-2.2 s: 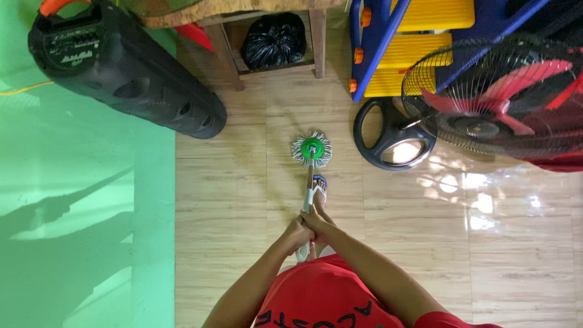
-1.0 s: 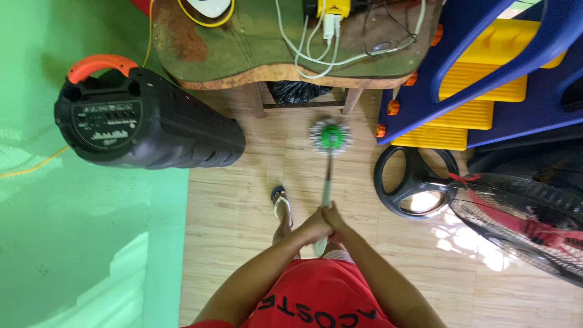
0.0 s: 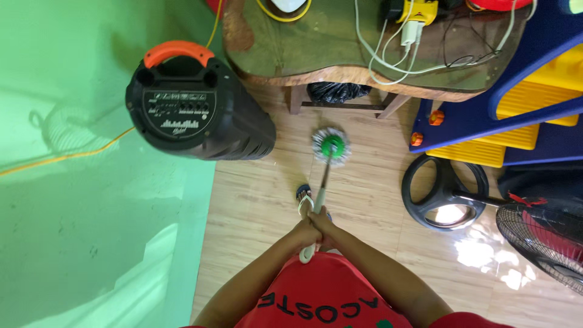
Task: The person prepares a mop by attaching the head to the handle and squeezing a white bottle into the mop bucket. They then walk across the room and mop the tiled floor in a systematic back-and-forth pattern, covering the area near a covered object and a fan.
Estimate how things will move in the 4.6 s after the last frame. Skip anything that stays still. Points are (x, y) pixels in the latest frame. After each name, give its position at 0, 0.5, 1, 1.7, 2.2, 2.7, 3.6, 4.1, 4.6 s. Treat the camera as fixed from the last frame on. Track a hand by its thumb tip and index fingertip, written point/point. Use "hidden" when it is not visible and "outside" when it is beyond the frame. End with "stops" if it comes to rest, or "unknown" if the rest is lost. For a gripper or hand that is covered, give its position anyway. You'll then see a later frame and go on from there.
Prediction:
spin mop with green head and white grip: (332, 150) (297, 152) (344, 149) (312, 123) (379, 195) (332, 208) (196, 246) (162, 229) (269, 263)
left hand: (319, 239)/(317, 219) (312, 235)/(311, 223) (327, 231)/(326, 215) (308, 217)/(305, 203) (357, 270)/(355, 263) (308, 302)/(307, 291) outside (189, 309)/(192, 305) outside
right hand: (307, 211)/(314, 208) (293, 219)/(300, 205) (321, 211)/(324, 205) (294, 195)/(308, 186) (349, 246)/(350, 244) (293, 277)/(304, 266) (182, 319)/(203, 293) (177, 292)/(193, 282) (238, 318)/(240, 319)

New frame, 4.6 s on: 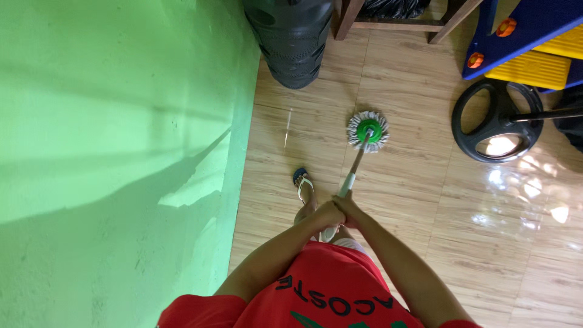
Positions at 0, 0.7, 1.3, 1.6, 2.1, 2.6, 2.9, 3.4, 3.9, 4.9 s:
spin mop with green head and white grip: (368, 136) (381, 215) (416, 217) (431, 214) (512, 268) (523, 286) (444, 277) (482, 310) (388, 321) (328, 271)
left hand: (341, 218)/(338, 217) (379, 306)/(372, 295) (398, 307)/(390, 292) (405, 310)/(403, 298) outside outside outside outside outside outside
right hand: (331, 197)/(329, 203) (368, 290)/(371, 272) (377, 275)/(389, 257) (397, 281)/(402, 266) (460, 311)/(459, 303) (445, 325)/(436, 319) outside/(419, 322) outside outside (301, 317)/(299, 310)

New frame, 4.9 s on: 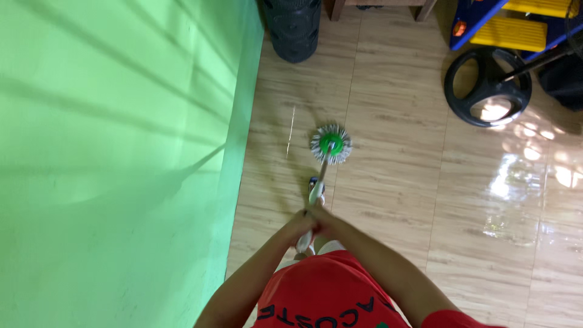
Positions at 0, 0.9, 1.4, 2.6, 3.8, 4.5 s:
spin mop with green head and white grip: (330, 149) (290, 80) (241, 51) (220, 108) (251, 170) (224, 203)
left hand: (317, 228)/(317, 224) (299, 153)/(295, 147) (248, 122)/(248, 116) (243, 178)/(236, 169) (259, 258)/(260, 248) (243, 292)/(244, 280)
right hand: (304, 205)/(303, 208) (285, 151)/(284, 156) (239, 118)/(239, 124) (232, 174)/(233, 180) (246, 236)/(243, 239) (229, 274)/(231, 286)

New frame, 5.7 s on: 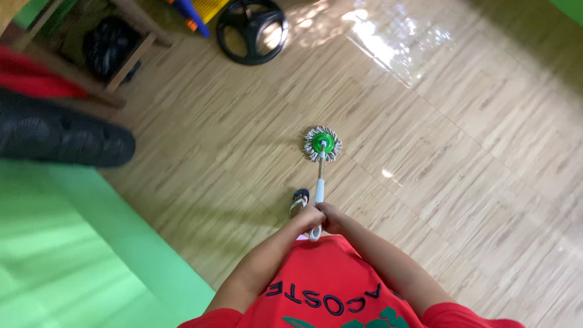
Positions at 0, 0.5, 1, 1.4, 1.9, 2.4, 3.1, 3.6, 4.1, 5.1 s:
spin mop with green head and white grip: (322, 147) (387, 68) outside outside outside outside outside outside outside outside
left hand: (324, 221)/(319, 215) (373, 126)/(368, 132) (449, 31)/(448, 34) outside outside outside outside outside outside outside
right hand: (315, 203)/(310, 207) (372, 124)/(367, 129) (456, 18)/(451, 21) outside outside outside outside outside outside outside

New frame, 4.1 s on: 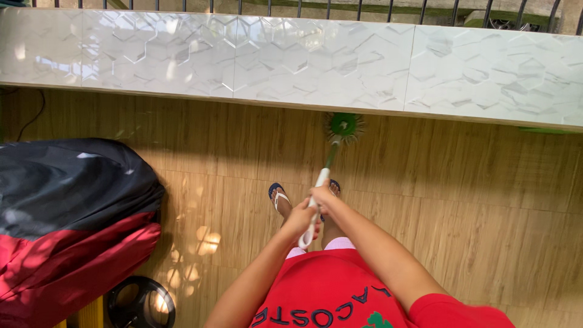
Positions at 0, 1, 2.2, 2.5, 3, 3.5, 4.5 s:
spin mop with green head and white grip: (342, 128) (322, 144) (323, 230) (247, 258) (309, 283) (249, 305) outside
left hand: (314, 208)/(316, 199) (271, 208)/(278, 206) (302, 319)/(306, 310) outside outside outside outside
right hand: (311, 193)/(327, 179) (285, 194)/(301, 187) (301, 284)/(307, 275) (264, 312)/(266, 291) (295, 317)/(302, 309) outside/(264, 327) outside

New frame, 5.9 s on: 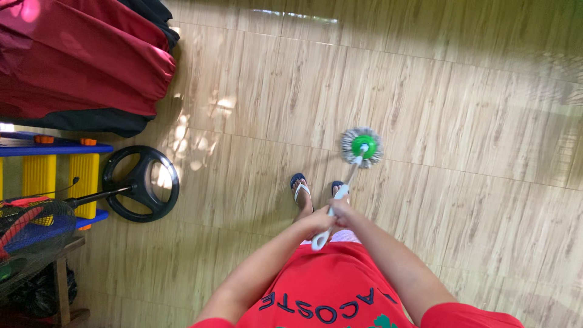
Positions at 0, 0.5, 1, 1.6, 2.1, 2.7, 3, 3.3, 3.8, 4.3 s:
spin mop with green head and white grip: (363, 150) (345, 141) (359, 173) (271, 215) (311, 231) (313, 257) (328, 282) (371, 292) (257, 309) outside
left hand: (337, 218)/(338, 208) (339, 235)/(333, 222) (378, 260)/(366, 244) (298, 309)/(295, 297) (306, 326)/(306, 306) outside outside outside outside outside
right hand: (327, 201)/(332, 199) (326, 216)/(338, 200) (357, 242)/(358, 230) (284, 289)/(294, 263) (299, 295)/(303, 283) (305, 326)/(316, 303) outside outside outside outside

